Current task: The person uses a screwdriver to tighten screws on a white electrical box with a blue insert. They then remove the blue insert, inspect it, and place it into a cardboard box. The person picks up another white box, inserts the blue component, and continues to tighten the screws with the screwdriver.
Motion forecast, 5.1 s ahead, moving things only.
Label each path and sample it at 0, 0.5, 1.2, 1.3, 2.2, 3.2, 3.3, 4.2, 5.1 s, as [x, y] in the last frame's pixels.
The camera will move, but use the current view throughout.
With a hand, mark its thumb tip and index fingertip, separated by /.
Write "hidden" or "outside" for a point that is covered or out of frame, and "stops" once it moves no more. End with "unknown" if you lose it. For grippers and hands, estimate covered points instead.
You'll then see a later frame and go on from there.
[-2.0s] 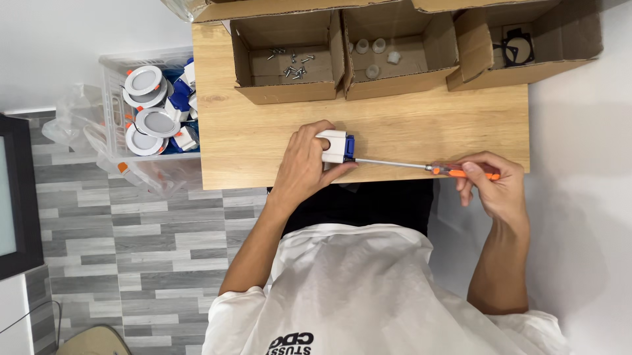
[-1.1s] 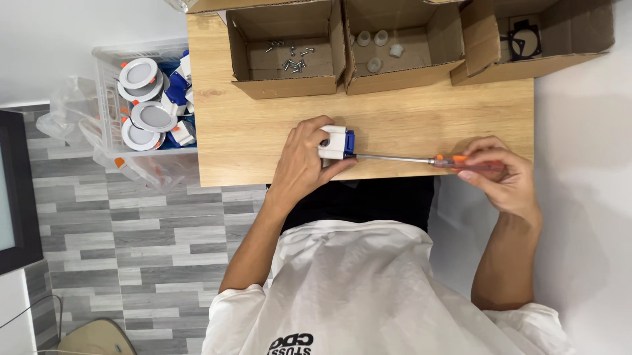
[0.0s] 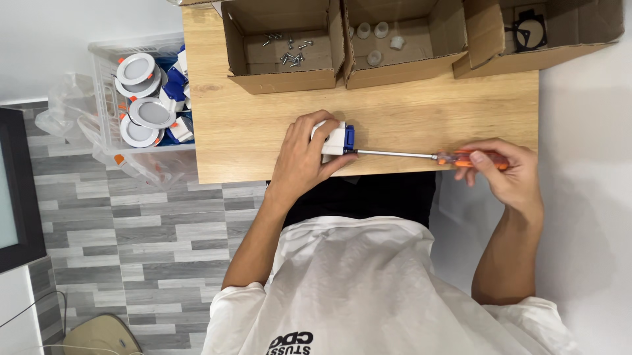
orange-handled screwdriver: [433, 156] [431, 151] [433, 157] [434, 158] [434, 154] [437, 162] [438, 164] [449, 156] [447, 148]
left hand: [357, 154]/[337, 124] [357, 154]/[337, 123] [356, 154]/[337, 122] [356, 153]/[337, 122] [356, 153]/[337, 123] [367, 165]/[361, 153] [365, 165]/[363, 156] [332, 74]/[320, 54] [362, 156]/[352, 131]
right hand: [472, 153]/[464, 151] [478, 145]/[461, 140] [479, 148]/[462, 156] [473, 153]/[461, 152] [465, 172]/[481, 146] [482, 173]/[490, 164] [481, 175]/[489, 166] [498, 168]/[505, 156] [513, 147]/[501, 147]

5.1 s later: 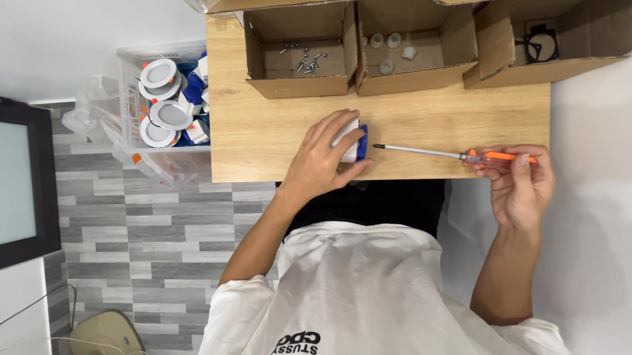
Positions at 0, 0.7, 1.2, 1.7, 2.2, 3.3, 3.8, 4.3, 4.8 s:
orange-handled screwdriver: [455, 155] [444, 157] stops
right hand: [521, 155]/[510, 156] [507, 155]/[496, 155] [491, 155]/[488, 161] [477, 170]/[486, 164] [483, 159]/[478, 156] [471, 174]/[486, 147] [480, 163]/[483, 153] [484, 150]/[473, 156] [470, 176]/[482, 154]

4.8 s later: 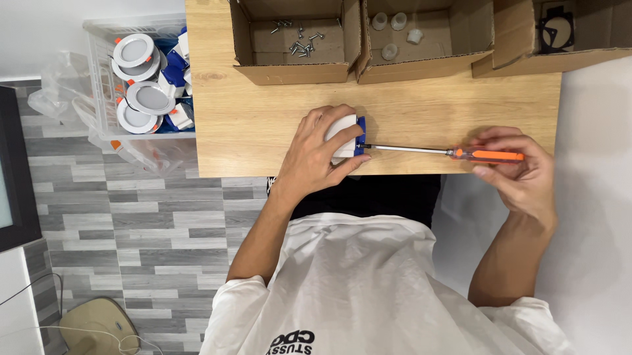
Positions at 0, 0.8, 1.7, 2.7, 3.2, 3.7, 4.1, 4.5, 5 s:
orange-handled screwdriver: [444, 151] [444, 152] [442, 157] [443, 156] [442, 155] [449, 155] [427, 150] [419, 150] [429, 148]
small metal screw: [360, 145] [359, 145] [360, 145] [359, 145] [358, 146] [361, 145] [345, 141] [340, 138] hidden
left hand: [369, 154]/[360, 132] [369, 154]/[360, 132] [370, 154]/[360, 131] [369, 154]/[360, 131] [369, 154]/[359, 131] [368, 160]/[356, 123] [340, 151]/[355, 127] [340, 143]/[352, 129] [307, 53]/[325, 35]
right hand: [475, 171]/[489, 149] [474, 169]/[493, 147] [493, 150]/[479, 157] [483, 167]/[490, 154] [488, 156]/[484, 148] [498, 167]/[506, 159] [477, 164]/[480, 157] [468, 164]/[470, 156] [476, 165]/[478, 160]

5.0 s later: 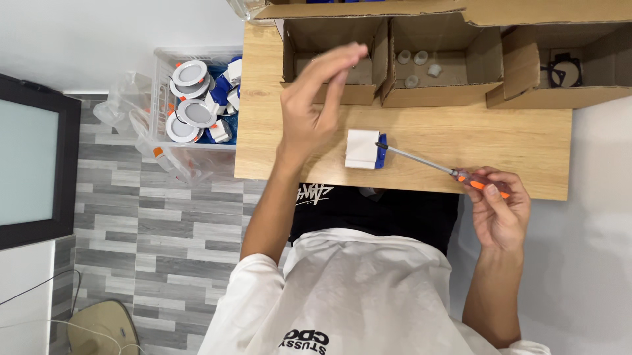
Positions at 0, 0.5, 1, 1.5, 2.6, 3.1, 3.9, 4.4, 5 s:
orange-handled screwdriver: [443, 169] [475, 162] [483, 175] [470, 176] [465, 182] [465, 177] stops
left hand: [342, 72]/[358, 58] [388, 156]/[387, 118] [389, 160]/[382, 123] [389, 164]/[383, 152] [385, 164]/[382, 159] stops
right hand: [488, 187]/[490, 181] [533, 186]/[521, 179] [535, 185]/[538, 183] [519, 184]/[527, 182] [531, 171]/[508, 207] [506, 186]/[507, 176] [511, 179]/[507, 174] [503, 186]/[510, 164] [498, 191]/[514, 179]

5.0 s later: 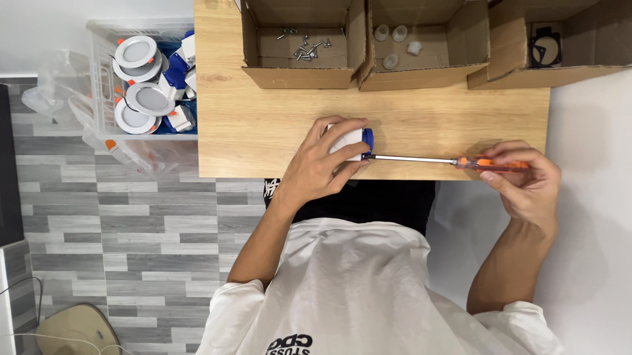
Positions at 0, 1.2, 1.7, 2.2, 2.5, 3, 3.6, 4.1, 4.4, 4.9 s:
right hand: [483, 175]/[498, 163] [490, 165]/[480, 156] [485, 180]/[503, 164] [486, 176]/[485, 164] [475, 180]/[493, 156] [481, 174]/[491, 163] [492, 165]/[486, 159] [511, 164]/[478, 156] [494, 177]/[495, 164] [493, 180]/[508, 184]

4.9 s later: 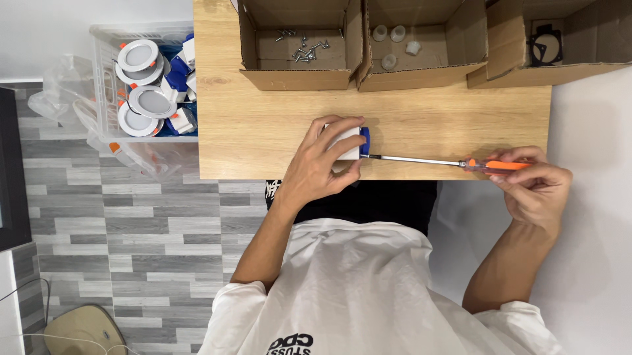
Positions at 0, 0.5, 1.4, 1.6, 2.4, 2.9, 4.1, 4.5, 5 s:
left hand: [361, 156]/[363, 141] [350, 165]/[351, 153] [326, 57]/[321, 49] [352, 116]/[348, 94] [369, 159]/[357, 136] [364, 155]/[366, 139] [364, 154]/[367, 140] stops
right hand: [495, 180]/[510, 184] [483, 184]/[500, 183] [491, 186]/[509, 186] [494, 181]/[512, 177] [523, 163]/[523, 159] [508, 166]/[508, 161] [489, 171]/[498, 161] [488, 180]/[490, 154] [480, 177]/[494, 166]

